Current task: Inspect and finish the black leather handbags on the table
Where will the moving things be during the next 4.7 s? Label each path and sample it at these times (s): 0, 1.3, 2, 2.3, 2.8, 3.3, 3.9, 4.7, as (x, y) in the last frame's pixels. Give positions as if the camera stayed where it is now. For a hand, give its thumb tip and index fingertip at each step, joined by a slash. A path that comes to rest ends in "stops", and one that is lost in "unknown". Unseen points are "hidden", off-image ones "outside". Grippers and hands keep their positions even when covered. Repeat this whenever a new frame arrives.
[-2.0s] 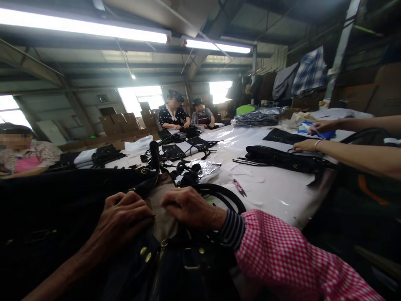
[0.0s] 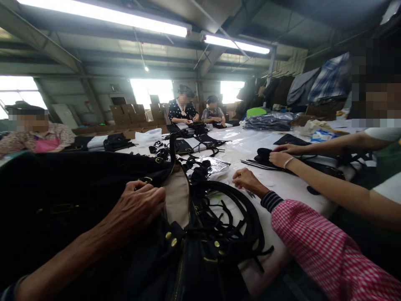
black leather handbag with gold zipper and beige lining: (128, 234) (120, 254) (118, 257) (116, 259) (115, 260) (115, 260) (117, 260) (119, 238)
thin clear plastic tag fastener: hidden (180, 196) (170, 208) (172, 219) (171, 219) (171, 220) (171, 220) hidden
left hand: (159, 200)/(156, 206) (157, 201)/(159, 204) (157, 192)/(152, 198) (158, 191)/(151, 199) (158, 192)/(151, 199) (158, 192)/(152, 198) (159, 192)/(152, 199) (163, 198)/(157, 203)
right hand: (234, 182)/(233, 182) (192, 202)/(192, 203) (185, 214)/(189, 216) (180, 217)/(184, 219) (179, 220)/(184, 221) (178, 218)/(182, 220) (176, 219)/(179, 221) (165, 216)/(168, 217)

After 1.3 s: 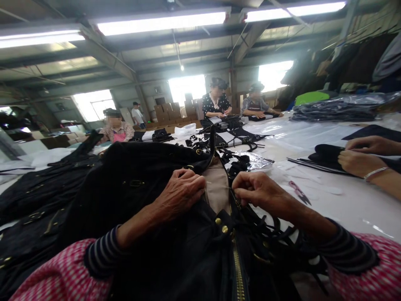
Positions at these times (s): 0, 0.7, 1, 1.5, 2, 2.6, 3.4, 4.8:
black leather handbag with gold zipper and beige lining: (175, 226) (175, 227) (174, 228) (174, 229) (173, 229) (175, 230) (175, 213) (176, 220)
thin clear plastic tag fastener: (224, 187) (216, 197) (218, 207) (218, 207) (218, 208) (218, 208) hidden (244, 226)
left hand: (202, 188)/(203, 191) (202, 180)/(198, 185) (202, 180)/(196, 185) (202, 180)/(197, 186) (203, 180)/(197, 185) (203, 181)/(197, 186) (207, 187)/(201, 191) (201, 195)/(201, 202)
right hand: (236, 195)/(236, 196) (230, 205)/(233, 208) (225, 208)/(229, 210) (224, 210)/(229, 212) (223, 208)/(226, 210) (221, 208)/(224, 211) (209, 203)/(212, 205) (257, 193)/(257, 198)

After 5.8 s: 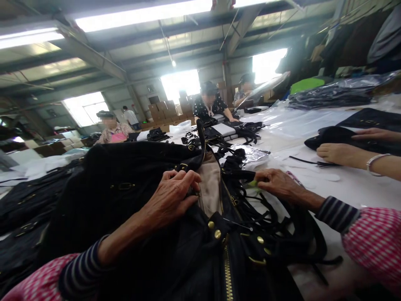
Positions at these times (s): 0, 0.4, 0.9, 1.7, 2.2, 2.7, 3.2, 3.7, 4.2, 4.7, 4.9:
black leather handbag with gold zipper and beige lining: (166, 226) (167, 225) (167, 225) (165, 228) (163, 229) (167, 227) (170, 229) (167, 235) (165, 233) (166, 234) (169, 231)
small light green card: (253, 183) (238, 175) (199, 182) (202, 182) (200, 182) hidden hidden hidden hidden hidden hidden
left hand: (192, 196)/(199, 184) (190, 197)/(200, 188) (188, 188)/(189, 193) (188, 185)/(192, 191) (190, 184)/(192, 190) (187, 183)/(188, 187) (190, 184)/(187, 192) (193, 203)/(190, 204) (194, 207)/(194, 200) (194, 210)/(195, 201) (195, 210)/(194, 204)
right hand: (261, 184)/(260, 188) (240, 177)/(243, 180) (202, 186)/(202, 186) (205, 188)/(205, 183) (202, 189)/(205, 184) (196, 183)/(197, 183) (200, 187)/(200, 190) (210, 184)/(200, 184) (208, 192)/(202, 193) (203, 202)/(201, 197) (203, 204)/(201, 198)

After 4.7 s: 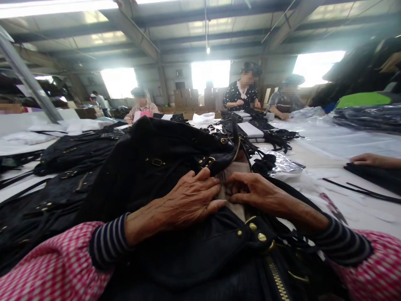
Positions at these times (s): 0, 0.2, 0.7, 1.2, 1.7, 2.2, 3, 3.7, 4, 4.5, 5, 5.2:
black leather handbag with gold zipper and beige lining: (191, 217) (193, 215) (193, 215) (191, 215) (188, 217) (185, 217) (190, 213) (187, 213) (188, 214) (189, 214) (194, 211) (195, 210)
left hand: (226, 204)/(222, 195) (226, 204)/(220, 197) (226, 204)/(220, 196) (225, 203)/(219, 198) (225, 202)/(215, 200) (220, 190)/(216, 189) (220, 180)/(218, 184) (211, 182)/(215, 186) (213, 182)/(216, 185) (213, 182)/(214, 185) (220, 179)/(220, 182) (234, 185)/(233, 189)
right hand: (231, 199)/(228, 193) (230, 200)/(228, 193) (229, 198)/(228, 190) (232, 199)/(230, 196) (232, 196)/(229, 186) (225, 189)/(220, 180) (235, 190)/(229, 178) (226, 192)/(224, 189) (236, 194)/(233, 189) (239, 190)/(234, 191) (232, 164)/(229, 166) (232, 165)/(231, 170)

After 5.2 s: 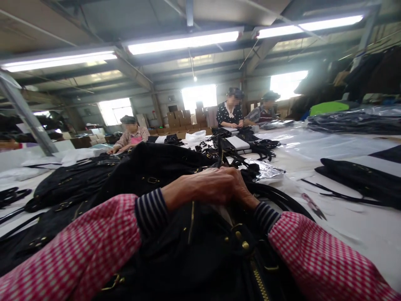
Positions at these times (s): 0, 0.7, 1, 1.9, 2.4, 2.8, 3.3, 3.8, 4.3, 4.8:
black leather handbag with gold zipper and beige lining: (188, 224) (183, 215) (183, 217) (182, 217) (181, 216) (183, 216) (184, 213) (176, 195) (181, 189) (182, 214)
bundled black strap with white wrap: hidden hidden hidden hidden hidden hidden hidden hidden (233, 158) (249, 176)
left hand: (219, 194)/(219, 199) (211, 181)/(214, 182) (211, 180)/(213, 181) (214, 174)/(211, 178) (214, 175)/(212, 178) (222, 178)/(219, 181) (225, 190)/(222, 194) (224, 191)/(220, 198) (224, 190)/(221, 197) (225, 187)/(223, 191)
right hand: (219, 178)/(219, 182) (220, 181)/(218, 183) (219, 178)/(220, 179) (215, 188)/(221, 194) (221, 186)/(223, 188) (222, 177)/(225, 181) (238, 178)/(239, 181) (223, 141)/(221, 142) (236, 160)/(232, 159) (259, 164)/(263, 161)

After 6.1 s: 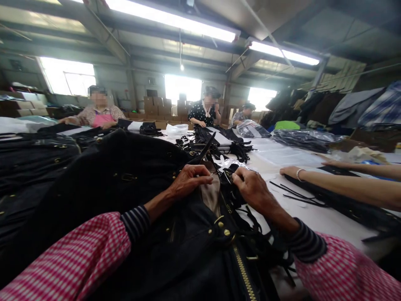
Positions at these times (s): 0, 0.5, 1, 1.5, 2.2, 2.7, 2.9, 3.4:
bundled black strap with white wrap: (231, 178) (224, 193) (223, 193) (224, 194) (223, 194) (220, 186) (219, 185) (219, 189)
left hand: (214, 180)/(212, 183) (215, 187)/(212, 190) (213, 184)/(210, 187) (213, 185)/(210, 189) (215, 188)/(213, 191) (211, 171)/(210, 176) (213, 172)/(211, 178) (212, 177)/(214, 181)
right hand: (233, 177)/(235, 184) (221, 187)/(220, 187) (220, 186)/(218, 183) (220, 185)/(220, 181) (218, 183)/(217, 180) (215, 171)/(216, 170) (213, 171)/(214, 172) (212, 173)/(212, 175)

